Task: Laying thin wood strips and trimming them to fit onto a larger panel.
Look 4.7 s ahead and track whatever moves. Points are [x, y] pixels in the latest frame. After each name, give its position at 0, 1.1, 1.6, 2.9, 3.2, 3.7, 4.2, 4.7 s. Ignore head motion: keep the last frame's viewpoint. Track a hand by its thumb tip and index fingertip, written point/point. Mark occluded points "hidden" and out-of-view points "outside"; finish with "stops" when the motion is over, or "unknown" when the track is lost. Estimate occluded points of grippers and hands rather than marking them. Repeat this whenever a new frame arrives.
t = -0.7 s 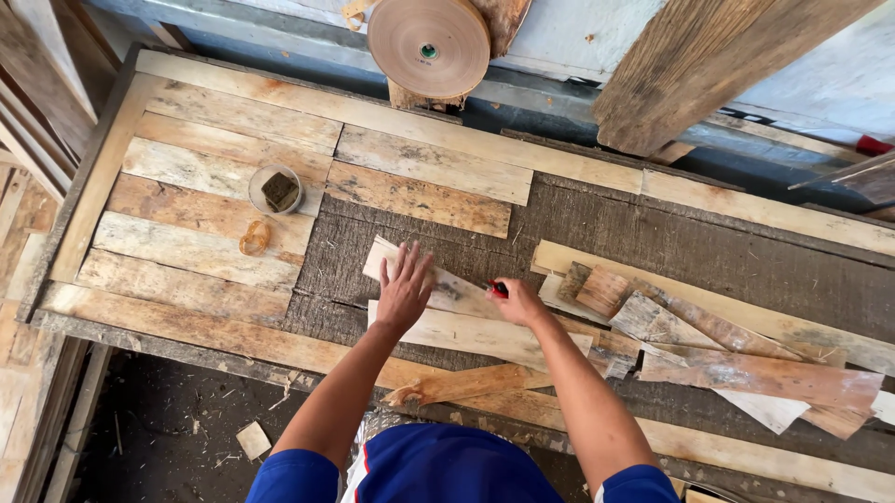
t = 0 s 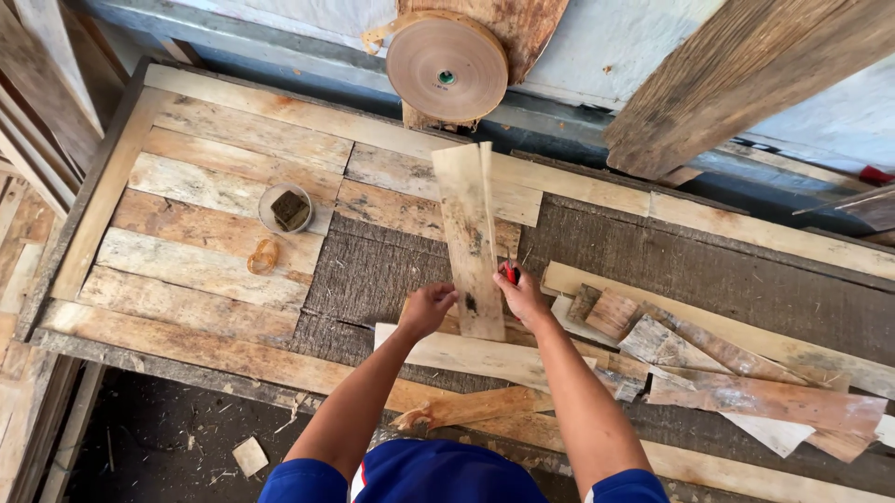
pale wood strip with dark spots: [470, 240] [464, 263] [446, 262] [436, 260] [435, 256] stops
red utility knife: [509, 272] [514, 297] [491, 304] [524, 287] stops
left hand: [456, 294]/[455, 293] [422, 255]/[428, 249] [432, 288]/[430, 251] [413, 282]/[414, 255] [412, 282]/[414, 254] [412, 278]/[409, 248] stops
right hand: [495, 274]/[499, 275] [513, 271]/[510, 274] [489, 281]/[484, 283] [518, 288]/[528, 277] stops

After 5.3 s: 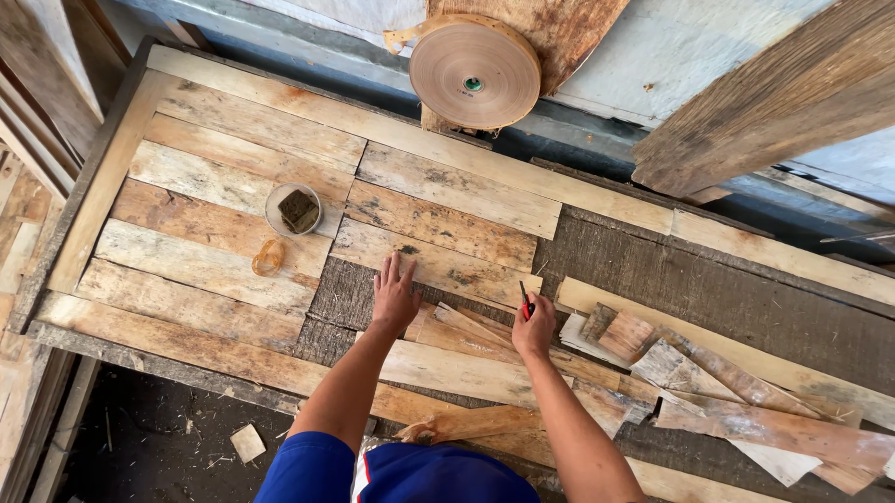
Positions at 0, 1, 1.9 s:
red utility knife: [526, 305] [554, 308] [492, 299]
left hand: [417, 293]/[412, 259] [415, 291]/[414, 260] [383, 283]/[379, 261]
right hand: [521, 303]/[530, 292] [543, 308]/[550, 301] [484, 299]/[489, 293]

